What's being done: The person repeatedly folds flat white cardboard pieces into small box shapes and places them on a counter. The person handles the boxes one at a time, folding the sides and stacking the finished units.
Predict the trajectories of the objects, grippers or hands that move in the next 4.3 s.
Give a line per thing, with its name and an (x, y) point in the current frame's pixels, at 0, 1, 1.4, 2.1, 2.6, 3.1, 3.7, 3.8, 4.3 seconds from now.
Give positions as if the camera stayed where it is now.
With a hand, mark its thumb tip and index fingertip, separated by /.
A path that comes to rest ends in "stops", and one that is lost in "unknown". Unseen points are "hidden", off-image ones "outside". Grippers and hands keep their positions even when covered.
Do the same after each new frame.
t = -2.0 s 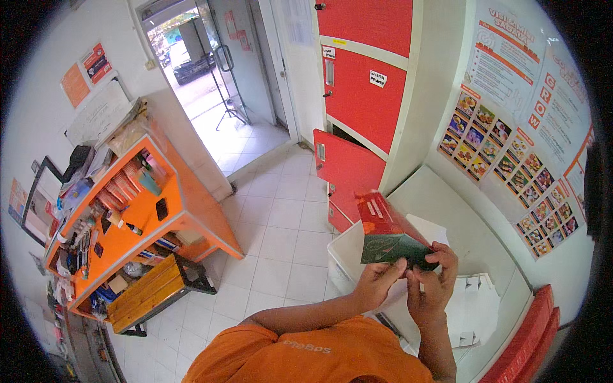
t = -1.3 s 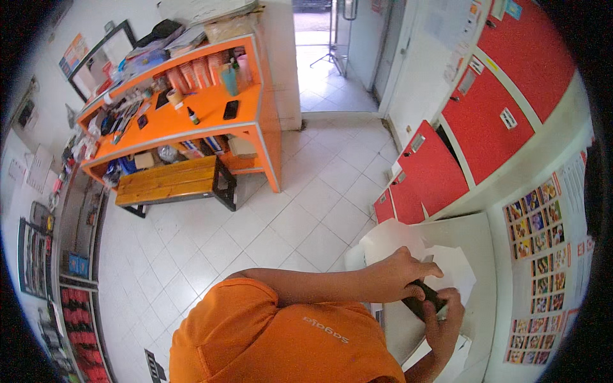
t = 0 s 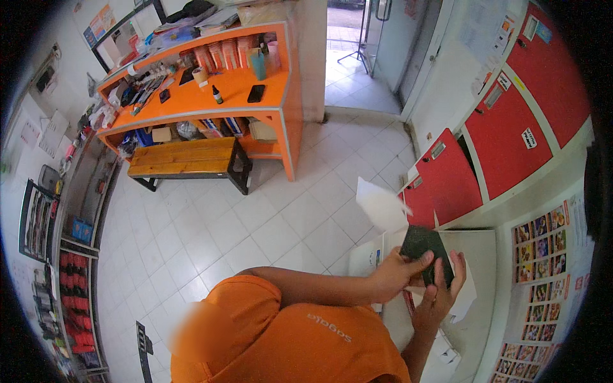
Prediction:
white cardboard food box with red and dark green print: (412, 239) (483, 244) (507, 244) (489, 318) (467, 302) (467, 303) (467, 305) (466, 305) (476, 296)
left hand: (430, 252)/(435, 254) (405, 283)/(430, 268) (408, 303)/(431, 283) (425, 322)/(446, 305) (412, 279)/(424, 274) (412, 285)/(427, 279) (412, 282)/(423, 277) (411, 283)/(423, 277) (416, 281)/(425, 271)
right hand: (431, 287)/(438, 259) (413, 287)/(428, 274) (407, 306)/(417, 299) (443, 322)/(453, 327) (433, 314)/(445, 318) (431, 319)/(441, 318) (433, 311)/(435, 317) (433, 309)/(435, 316) (410, 347)/(415, 352)

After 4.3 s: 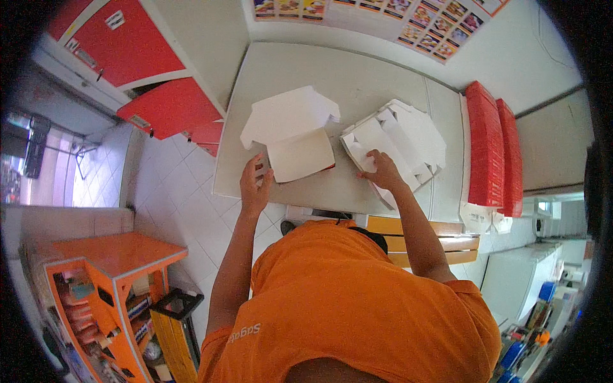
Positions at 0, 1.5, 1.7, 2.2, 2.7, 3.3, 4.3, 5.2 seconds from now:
white cardboard food box with red and dark green print: (397, 148) (150, 248) (158, 229) (189, 270) (204, 198) (166, 276) (196, 252) (225, 234)
left hand: (271, 169)/(262, 155) (241, 171)/(258, 167) (268, 181)/(279, 175) (272, 219)/(255, 190) (299, 237)/(296, 230) (247, 204)/(248, 183) (247, 223)/(240, 204) (292, 219)/(280, 180)
right hand: (361, 167)/(369, 158) (277, 188)/(282, 187) (278, 191)/(278, 174) (297, 201)/(290, 185) (327, 100)/(319, 88) (272, 230)/(254, 177) (286, 184)/(278, 143) (316, 194)/(305, 175)

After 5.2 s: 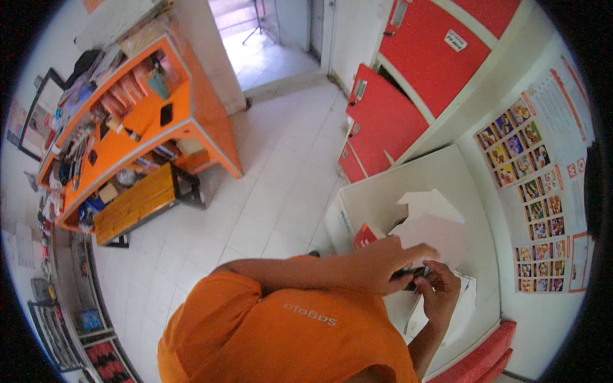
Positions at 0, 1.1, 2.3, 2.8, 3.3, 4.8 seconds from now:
white cardboard food box with red and dark green print: (417, 251) (434, 263) (441, 232) (427, 228) (425, 228) (474, 226)
white cardboard food box with red and dark green print: (460, 308) (460, 308) (460, 308) (460, 308) (460, 308) (455, 222)
left hand: (412, 279)/(435, 255) (401, 288)/(415, 271) (389, 234)/(397, 222) (386, 229)/(397, 216) (385, 231)/(397, 229) (455, 221)/(458, 214)
right hand: (417, 279)/(425, 263) (432, 273)/(449, 262) (425, 251)/(438, 249) (428, 255)/(437, 249) (431, 251)/(434, 249) (418, 294)/(446, 281)

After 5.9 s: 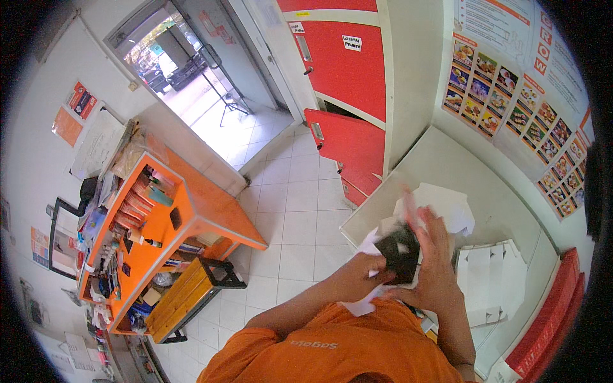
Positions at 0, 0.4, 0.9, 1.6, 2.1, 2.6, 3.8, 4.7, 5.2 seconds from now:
white cardboard food box with red and dark green print: (397, 254) (378, 260) (384, 224) (349, 253) (330, 221) (383, 239) (400, 248) (413, 236) (483, 234)
left hand: (389, 274)/(386, 276) (376, 273)/(376, 263) (372, 297)/(380, 292) (370, 256)/(373, 249) (363, 253)/(367, 247) (352, 267)/(353, 261) (371, 283)/(378, 259) (379, 272)/(385, 238) (417, 242)/(415, 223)
right hand: (394, 271)/(409, 244) (396, 277)/(405, 263) (444, 231)/(451, 207) (373, 284)/(374, 248) (368, 271)/(371, 242) (390, 268)/(406, 233) (391, 277)/(402, 257) (438, 273)/(444, 263) (476, 249)/(488, 240)

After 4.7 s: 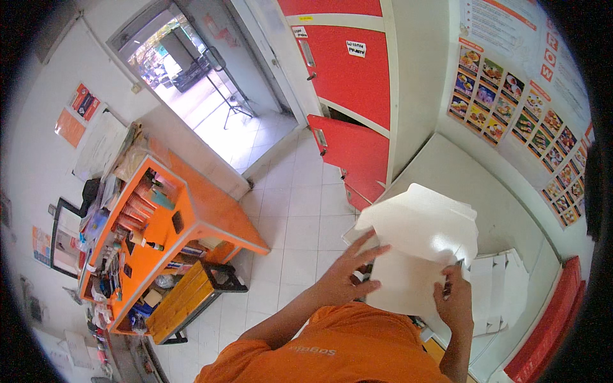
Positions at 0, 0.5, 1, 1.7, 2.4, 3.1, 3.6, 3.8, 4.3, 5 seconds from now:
white cardboard food box with red and dark green print: (414, 251) (485, 244) (460, 225) (438, 234) (435, 229) stops
white cardboard food box with red and dark green print: (498, 291) (498, 291) (498, 291) (498, 291) (498, 291) (496, 286) (503, 283) (540, 274) (514, 234) (538, 211)
left hand: (378, 284)/(385, 251) (418, 253)/(417, 234) (407, 248)/(412, 233) (403, 249)/(413, 236) (405, 261)/(409, 240) (411, 263)/(413, 244) (404, 266)/(408, 253) (411, 269)/(415, 251) (488, 280)/(490, 272) (513, 274)/(514, 272)
right hand: (438, 284)/(445, 275) (477, 258)/(490, 248) (457, 247)/(470, 242) (457, 253)/(462, 245) (464, 267)/(474, 258) (458, 305)/(468, 292) (499, 281)/(500, 280) (524, 279)/(528, 275) (499, 309)/(518, 289) (514, 287)/(518, 287)

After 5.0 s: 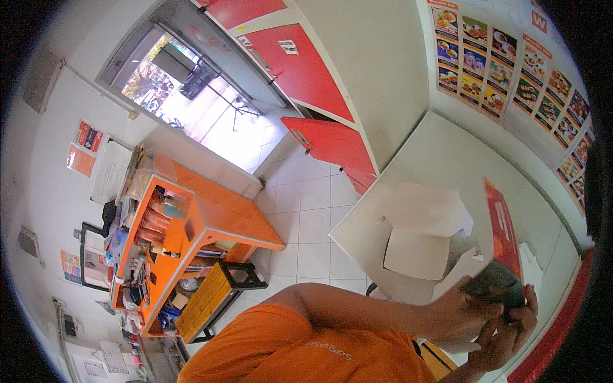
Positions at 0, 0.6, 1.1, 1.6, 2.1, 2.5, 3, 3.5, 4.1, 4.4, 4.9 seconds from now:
white cardboard food box with red and dark green print: (498, 268) (523, 304) (537, 240) (527, 251) (264, 295) (231, 279) (351, 290) (373, 305) (396, 275) (409, 313) (479, 256)
left hand: (498, 301)/(503, 295) (515, 312)/(531, 289) (536, 304)/(537, 301) (502, 319)/(530, 272) (321, 295)/(343, 285) (290, 291)/(302, 283) (343, 321)/(350, 309) (379, 317)/(399, 288) (369, 300)/(377, 273) (392, 337)/(408, 320) (388, 255)/(387, 236)
right hand: (501, 314)/(507, 314) (541, 344)/(559, 311) (547, 299)/(556, 284) (537, 301)/(547, 279) (329, 324)/(342, 289) (309, 300)/(300, 282) (377, 314)/(397, 283) (405, 304)/(418, 287) (435, 307)/(445, 300) (456, 293)/(462, 284) (467, 260)/(478, 252)

